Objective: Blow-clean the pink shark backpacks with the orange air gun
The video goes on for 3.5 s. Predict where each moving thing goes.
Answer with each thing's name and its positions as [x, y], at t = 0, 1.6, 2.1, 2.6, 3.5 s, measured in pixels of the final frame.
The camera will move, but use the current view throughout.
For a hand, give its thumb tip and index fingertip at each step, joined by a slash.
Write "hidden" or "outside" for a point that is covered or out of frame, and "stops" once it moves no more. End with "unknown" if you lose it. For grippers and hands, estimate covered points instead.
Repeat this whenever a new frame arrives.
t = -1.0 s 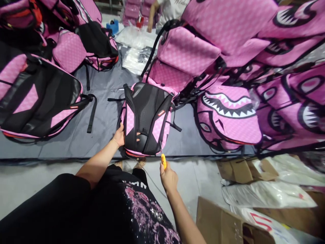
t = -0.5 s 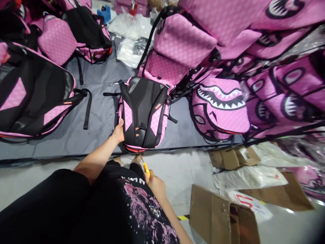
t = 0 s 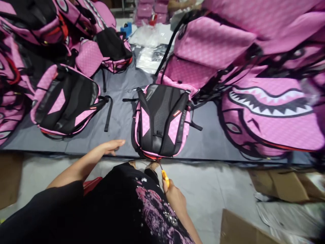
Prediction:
orange air gun: [166, 178] [181, 192] hidden hidden [172, 145]
pink shark backpack: [161, 122] [164, 124] [190, 125] [167, 120] [168, 123]
left hand: [125, 144]/[125, 143] [163, 123]/[166, 121] [214, 133]/[198, 136] [185, 111]/[171, 120] [185, 114]/[174, 120]
right hand: [164, 181]/[165, 184] [182, 199]/[171, 196] unknown

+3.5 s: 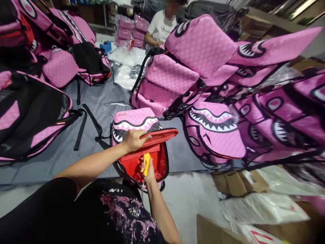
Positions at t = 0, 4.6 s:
orange air gun: [146, 163] [136, 155]
pink shark backpack: [140, 144] [178, 110]
pink shark backpack: [30, 119] [78, 142]
left hand: [152, 137]/[145, 141] [107, 162]/[100, 145]
right hand: [150, 155]/[141, 160] [133, 154]/[134, 154]

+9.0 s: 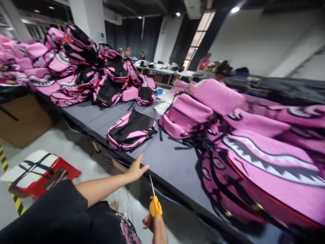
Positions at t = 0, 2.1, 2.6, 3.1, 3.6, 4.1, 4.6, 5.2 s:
orange air gun: [155, 207] [162, 123] [141, 150] [137, 153] [138, 153] [137, 157] [136, 157] [122, 153]
pink shark backpack: [132, 130] [138, 122] [137, 122] [137, 122] [137, 121] [137, 121] [135, 119] [135, 119]
left hand: [147, 167]/[143, 156] [142, 132]/[142, 130] [124, 123]/[123, 125] unknown
right hand: [157, 214]/[142, 213] [162, 121]/[166, 127] [140, 151]/[142, 155] [134, 154]/[140, 154] [136, 155]/[142, 154] [136, 158]/[140, 156] [134, 157]/[138, 158] [118, 153]/[121, 156]

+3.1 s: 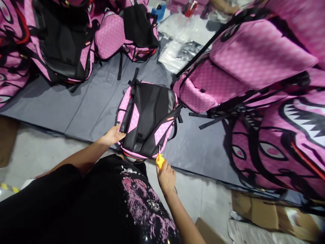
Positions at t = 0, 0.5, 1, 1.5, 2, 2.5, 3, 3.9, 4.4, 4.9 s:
orange air gun: [160, 161] [162, 160] [163, 169] [163, 171] [147, 184] [143, 182] [145, 181] [153, 175] [156, 176] [159, 178]
pink shark backpack: [150, 119] [149, 117] [150, 118] [149, 119] [149, 120] [150, 120] [150, 120] [142, 111] [137, 119] [141, 105]
right hand: [158, 166]/[165, 162] [160, 165]/[167, 160] [163, 173]/[167, 166] [162, 174]/[165, 171] [145, 193]/[147, 187] [145, 189]/[146, 185] [148, 186]/[150, 186] [150, 178]/[153, 170] unknown

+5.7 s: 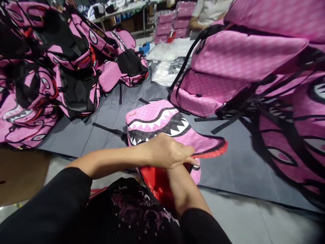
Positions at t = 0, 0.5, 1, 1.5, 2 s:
orange air gun: [160, 173] [157, 160] [166, 161] [176, 162] [171, 174]
pink shark backpack: [161, 146] [148, 144] [145, 144] [143, 139] [148, 140]
left hand: [193, 160]/[177, 154] [176, 143]/[166, 144] [145, 124]/[142, 130] [166, 132]/[160, 136] [172, 135]/[162, 138]

